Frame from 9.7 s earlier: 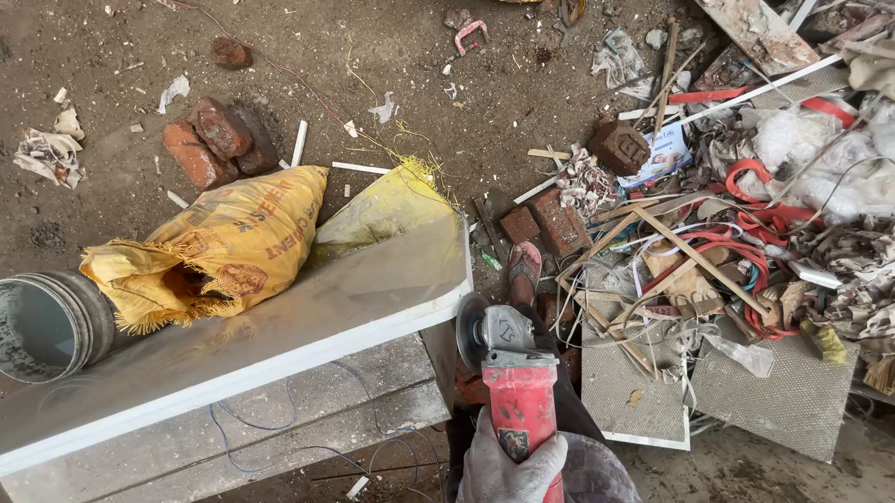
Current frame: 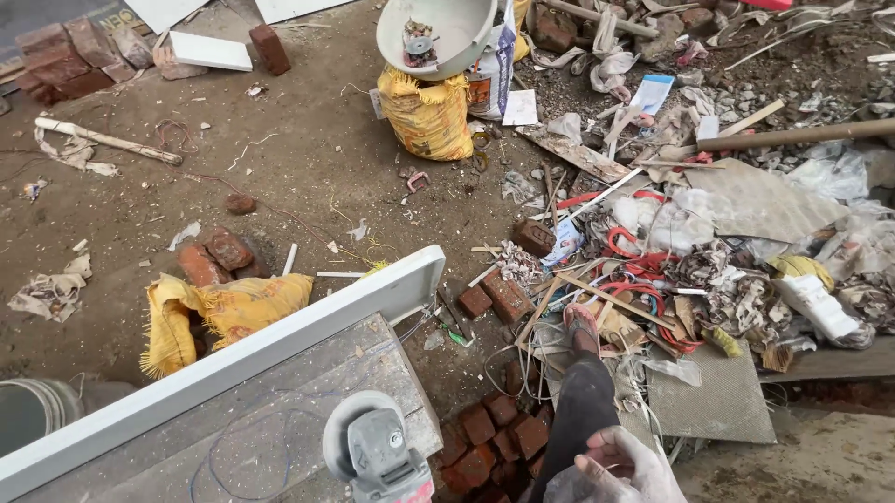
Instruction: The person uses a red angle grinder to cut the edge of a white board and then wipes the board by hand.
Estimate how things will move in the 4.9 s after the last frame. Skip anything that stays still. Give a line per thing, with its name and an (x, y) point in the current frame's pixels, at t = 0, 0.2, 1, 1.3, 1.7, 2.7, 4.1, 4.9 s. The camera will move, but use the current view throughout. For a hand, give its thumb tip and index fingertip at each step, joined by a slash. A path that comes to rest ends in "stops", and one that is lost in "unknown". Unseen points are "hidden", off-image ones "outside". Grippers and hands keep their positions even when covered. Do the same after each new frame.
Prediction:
red angle grinder: hidden (470, 492) (452, 472) (471, 458) (500, 396) (510, 361) (505, 349) (507, 349)
right hand: (582, 457)/(598, 449) (554, 480)/(553, 471) (541, 489)/(518, 486) (511, 471)/(499, 464) (501, 401)/(485, 407) (510, 354)/(498, 355) (506, 335)/(490, 342) (507, 336)/(492, 345)

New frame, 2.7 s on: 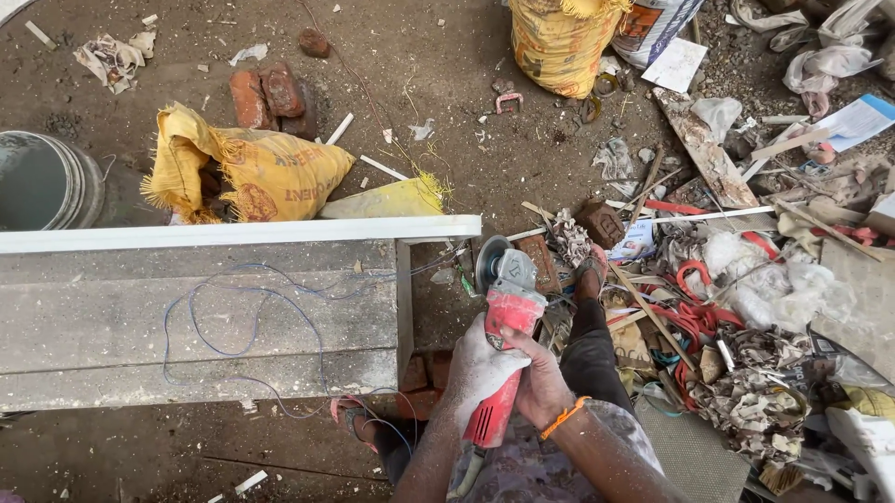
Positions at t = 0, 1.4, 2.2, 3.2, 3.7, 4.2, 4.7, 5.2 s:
red angle grinder: (505, 335) (505, 319) (508, 320) (510, 317) stops
left hand: (524, 353)/(510, 319) (535, 329)/(504, 304) (534, 326)/(503, 303) (536, 321)/(504, 303) (537, 323)/(508, 301) (536, 321)/(508, 297) (536, 325)/(511, 299) (536, 327)/(516, 300)
right hand: (508, 331)/(495, 321) (513, 309)/(493, 304) (514, 309)/(494, 307) (513, 310)/(494, 306) stops

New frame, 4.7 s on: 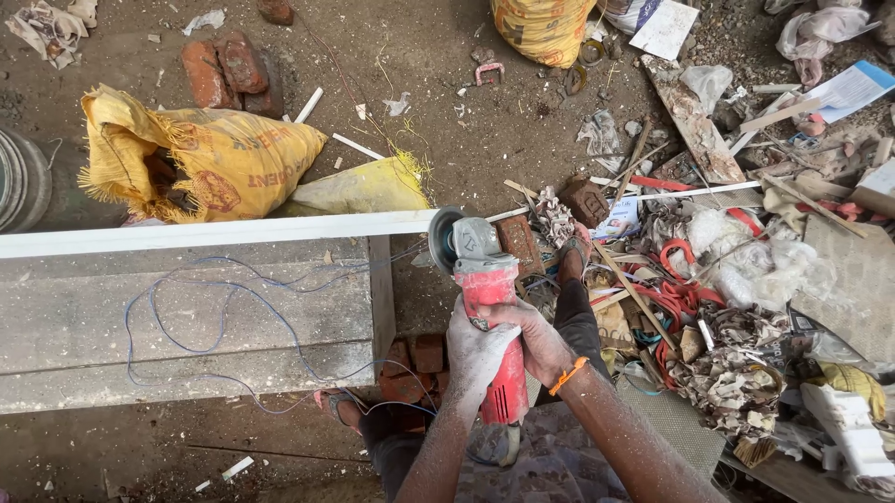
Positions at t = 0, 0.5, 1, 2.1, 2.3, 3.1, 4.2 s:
right hand: (486, 309)/(473, 296) (485, 311)/(475, 294) (482, 315)/(476, 292) (478, 323)/(474, 297) stops

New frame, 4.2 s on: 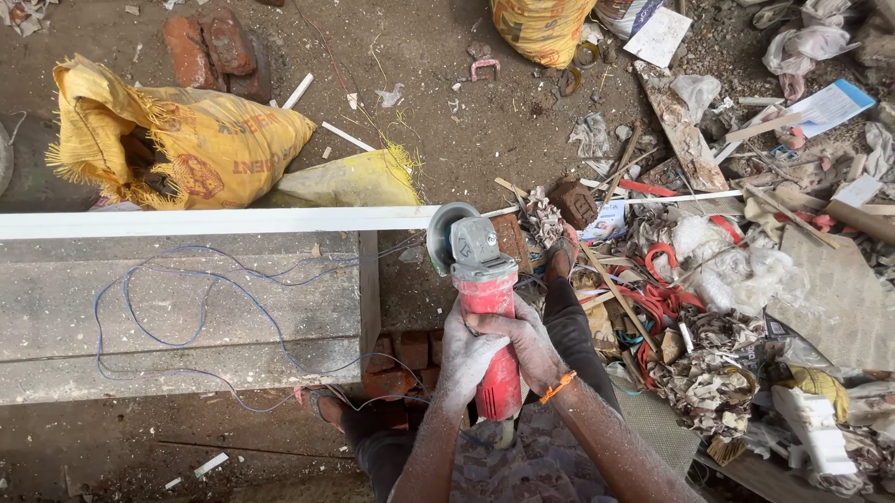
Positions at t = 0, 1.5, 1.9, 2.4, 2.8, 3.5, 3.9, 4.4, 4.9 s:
red angle grinder: (489, 312) (493, 310) (492, 310) (485, 314) (388, 349) (380, 328) (390, 329) stops
left hand: (512, 322)/(493, 290) (515, 323)/(495, 290) (514, 321)/(496, 290) (508, 328)/(490, 293) (403, 370)/(386, 332) (382, 349)/(369, 311) (388, 353)/(387, 312) (392, 349)/(395, 311) (393, 346)/(396, 305)
right hand: (476, 321)/(474, 297) (478, 320)/(474, 295) (477, 319)/(474, 295) (471, 325)/(468, 301) (376, 345)/(376, 321) (363, 319)/(371, 306) (373, 319)/(382, 308) stops

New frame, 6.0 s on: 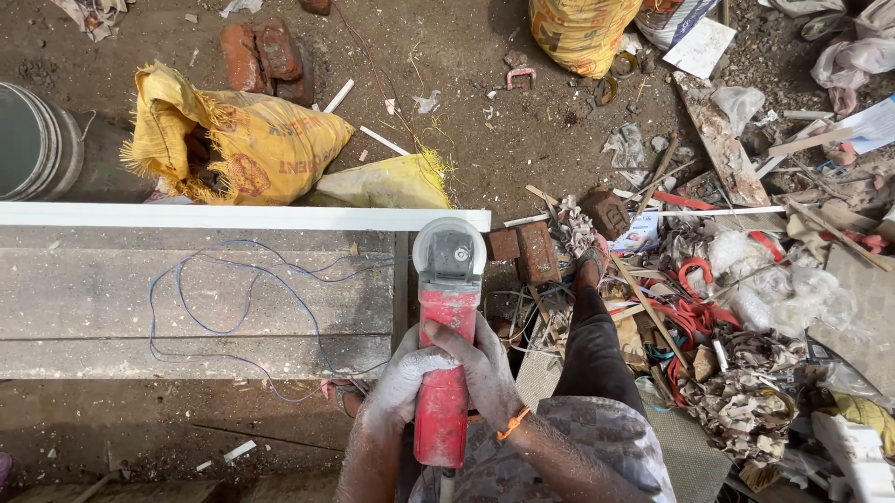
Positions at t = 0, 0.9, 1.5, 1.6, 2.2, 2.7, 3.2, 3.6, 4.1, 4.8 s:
red angle grinder: (445, 340) (451, 336) (448, 336) (428, 329) (438, 339) (454, 337) (451, 338) (449, 338) (436, 334) (444, 338)

